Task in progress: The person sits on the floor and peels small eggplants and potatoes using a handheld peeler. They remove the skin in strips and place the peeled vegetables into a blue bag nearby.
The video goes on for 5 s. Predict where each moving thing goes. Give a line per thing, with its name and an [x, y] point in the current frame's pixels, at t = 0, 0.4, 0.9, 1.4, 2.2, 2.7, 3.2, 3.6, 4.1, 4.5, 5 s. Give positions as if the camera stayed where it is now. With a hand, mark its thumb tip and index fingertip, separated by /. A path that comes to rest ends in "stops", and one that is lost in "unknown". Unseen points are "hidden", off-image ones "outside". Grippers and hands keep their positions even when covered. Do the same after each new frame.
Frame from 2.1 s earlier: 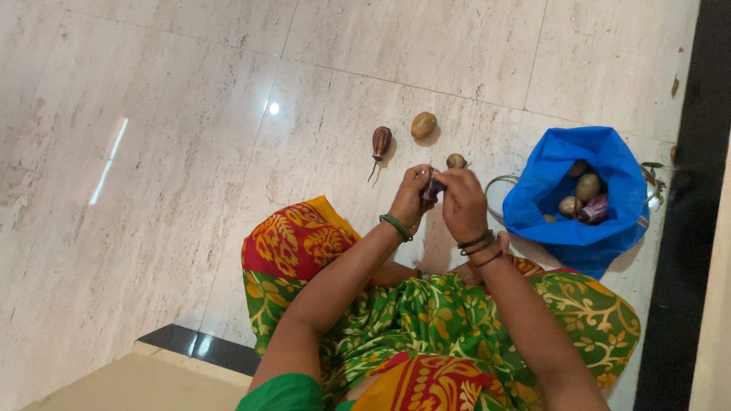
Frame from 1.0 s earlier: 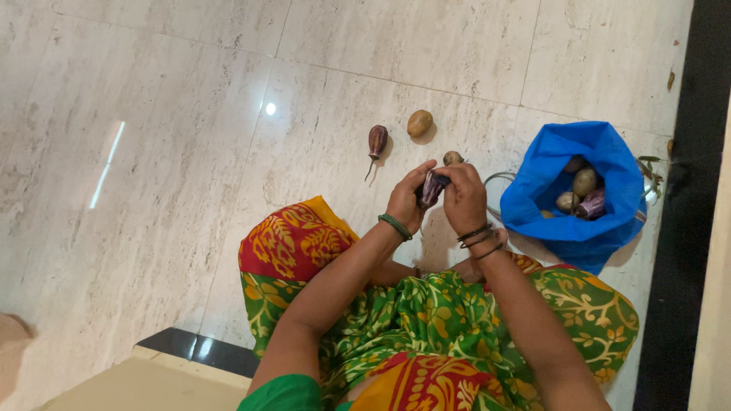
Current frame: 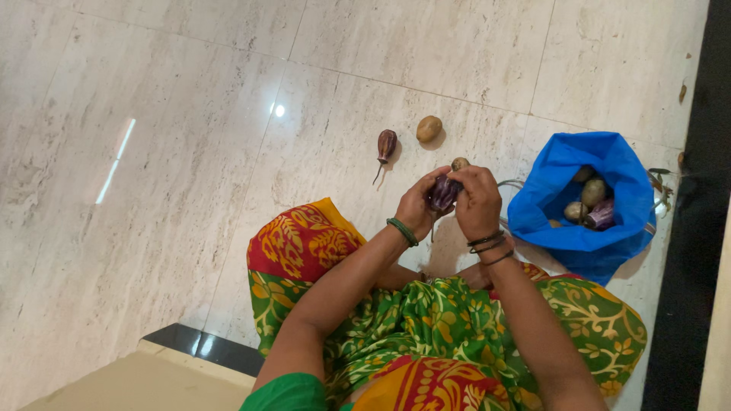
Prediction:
purple striped eggplant: [442, 193] [437, 179] [435, 184] [438, 186] [432, 183] [434, 182] [441, 184] [445, 186] [442, 184] [448, 186] [448, 188]
small dark blue peeler: [453, 186] [448, 187] [442, 188] [444, 185] [438, 194] [443, 190] [447, 186] [464, 179] [449, 189] [456, 184] [467, 176]
right hand: [467, 189]/[453, 175] [446, 201]/[434, 189] [452, 193]/[442, 179] [455, 193]/[446, 178] [449, 194]/[439, 183] [441, 202]/[430, 189] [458, 190]/[450, 175] [468, 181]/[462, 169] [460, 189]/[450, 177] [466, 188]/[456, 174] [471, 178]/[470, 163]

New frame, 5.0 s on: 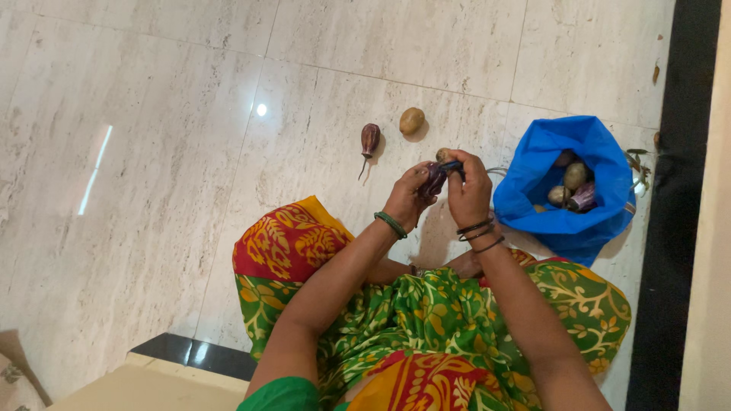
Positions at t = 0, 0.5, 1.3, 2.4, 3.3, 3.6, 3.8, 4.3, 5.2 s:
small dark blue peeler: [449, 167] [452, 166] [432, 177] [460, 163] [425, 180] [461, 163] [436, 178] [461, 165] [433, 181]
right hand: [453, 169]/[451, 153] [452, 170]/[449, 158] [445, 178]/[434, 165] [456, 165]/[455, 152] [441, 183]/[429, 171] [462, 165]/[457, 152] [447, 176]/[437, 165] [462, 166]/[456, 154] [433, 189]/[422, 179]

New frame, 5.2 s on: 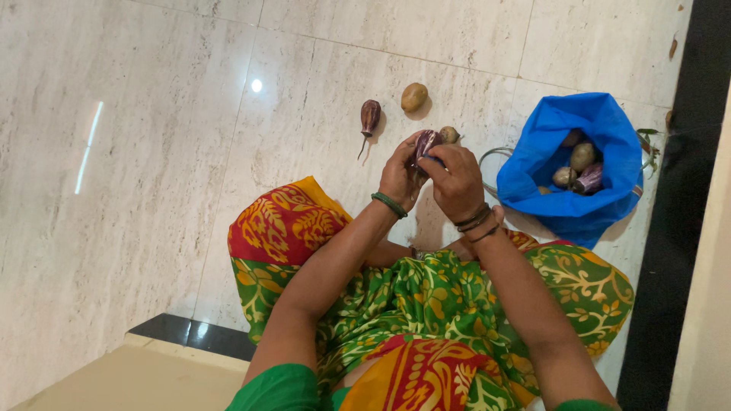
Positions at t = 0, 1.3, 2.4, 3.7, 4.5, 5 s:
purple striped eggplant: [426, 148] [427, 155] [438, 161] [426, 149] stops
small dark blue peeler: [434, 161] hidden [449, 149] [428, 153] stops
left hand: [412, 146]/[426, 131] [416, 146]/[430, 134] [425, 151]/[439, 141] [414, 140]/[424, 137] stops
right hand: [434, 169]/[423, 159] [441, 163]/[428, 152] [462, 147]/[453, 142] [440, 165]/[428, 159] [440, 164]/[427, 158] [442, 160]/[431, 152]

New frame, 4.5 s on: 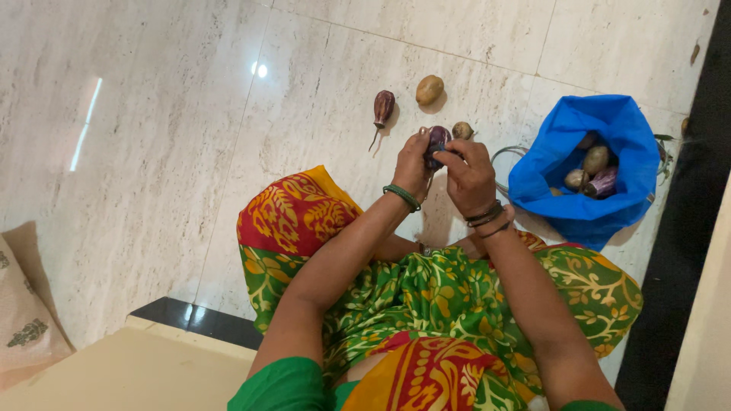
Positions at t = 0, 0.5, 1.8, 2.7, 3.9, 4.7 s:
purple striped eggplant: [437, 145] [434, 143] [434, 143] [347, 105] [397, 94] [397, 94]
small dark blue peeler: [436, 153] [441, 153] [442, 156] [482, 130] hidden hidden
brownish purple eggplant: [384, 106] [384, 106] [384, 106] [384, 106] [400, 97] [408, 84]
left hand: [423, 131]/[437, 133] [423, 132]/[432, 132] [424, 129]/[434, 135] [356, 97]/[339, 92] [428, 139]/[411, 96] [446, 194]/[434, 159]
right hand: [452, 161]/[440, 154] [454, 157]/[445, 148] [457, 159]/[445, 148] [483, 133]/[484, 123] [623, 163]/[611, 149] [591, 126]/[609, 119]

